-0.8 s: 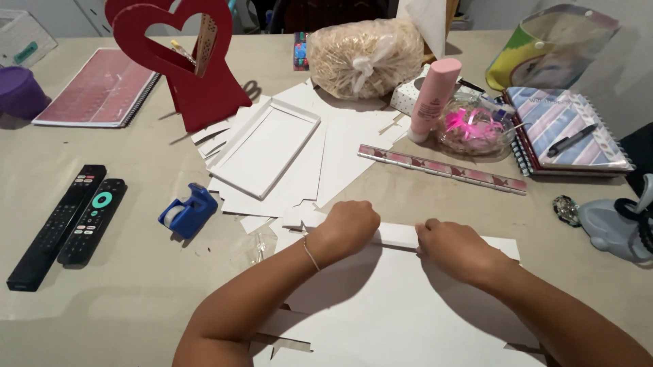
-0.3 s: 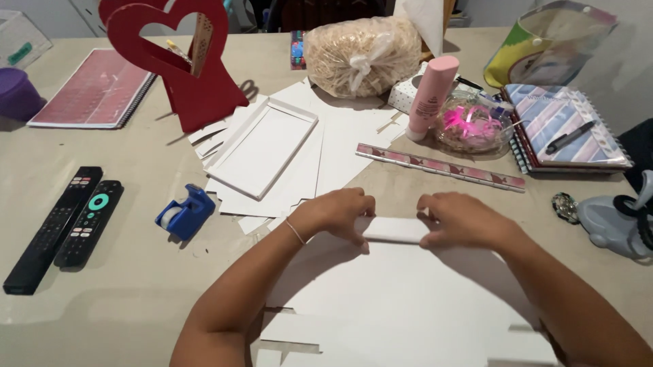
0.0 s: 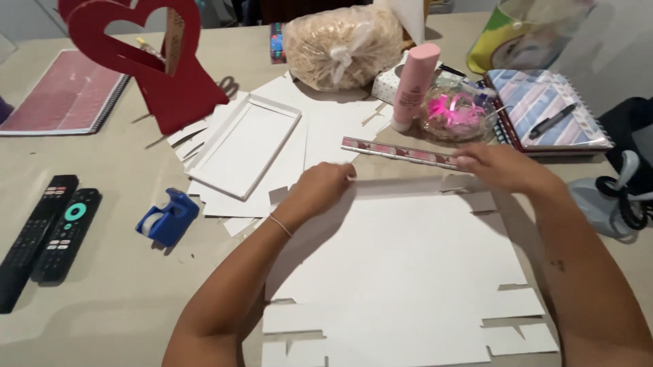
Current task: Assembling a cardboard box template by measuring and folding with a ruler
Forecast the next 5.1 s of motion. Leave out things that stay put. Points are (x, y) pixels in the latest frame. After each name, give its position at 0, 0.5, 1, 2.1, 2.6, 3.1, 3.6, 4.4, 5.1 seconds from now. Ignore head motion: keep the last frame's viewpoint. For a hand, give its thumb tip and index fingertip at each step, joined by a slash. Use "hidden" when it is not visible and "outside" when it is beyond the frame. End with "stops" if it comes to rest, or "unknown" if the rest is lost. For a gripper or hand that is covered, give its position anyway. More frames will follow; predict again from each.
large white die-cut cardboard box template: (400, 275) (400, 262) stops
left hand: (348, 183)/(352, 176) (384, 215)/(382, 181) (389, 217)/(379, 171) (373, 195)/(366, 158) (277, 179)/(290, 178) (327, 188)/(333, 176) (336, 185)/(329, 184) (347, 197)/(344, 170) (341, 192)/(338, 171)
right hand: (455, 163)/(449, 161) (481, 140)/(457, 166) (443, 186)/(437, 176) (430, 177)/(437, 179) (448, 174)/(456, 182) (454, 171)/(460, 178) (450, 175)/(458, 182) (439, 188)/(447, 187) (387, 191)/(390, 169)

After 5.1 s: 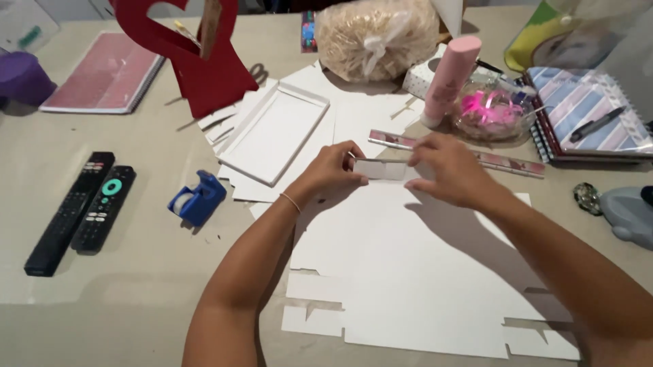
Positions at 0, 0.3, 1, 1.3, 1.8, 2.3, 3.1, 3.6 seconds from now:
left hand: (364, 184)/(363, 164) (362, 175)/(359, 163) (354, 176)/(353, 166) (355, 173)/(354, 168) (358, 177)/(356, 172) (394, 209)/(388, 173) (355, 180)/(374, 158) (360, 180)/(360, 178)
right hand: (411, 186)/(415, 164) (404, 181)/(408, 159) (402, 175)/(399, 156) (396, 179)/(396, 155) (398, 174)/(397, 152) (432, 176)/(432, 150) (447, 173)/(451, 170) (464, 197)/(462, 176)

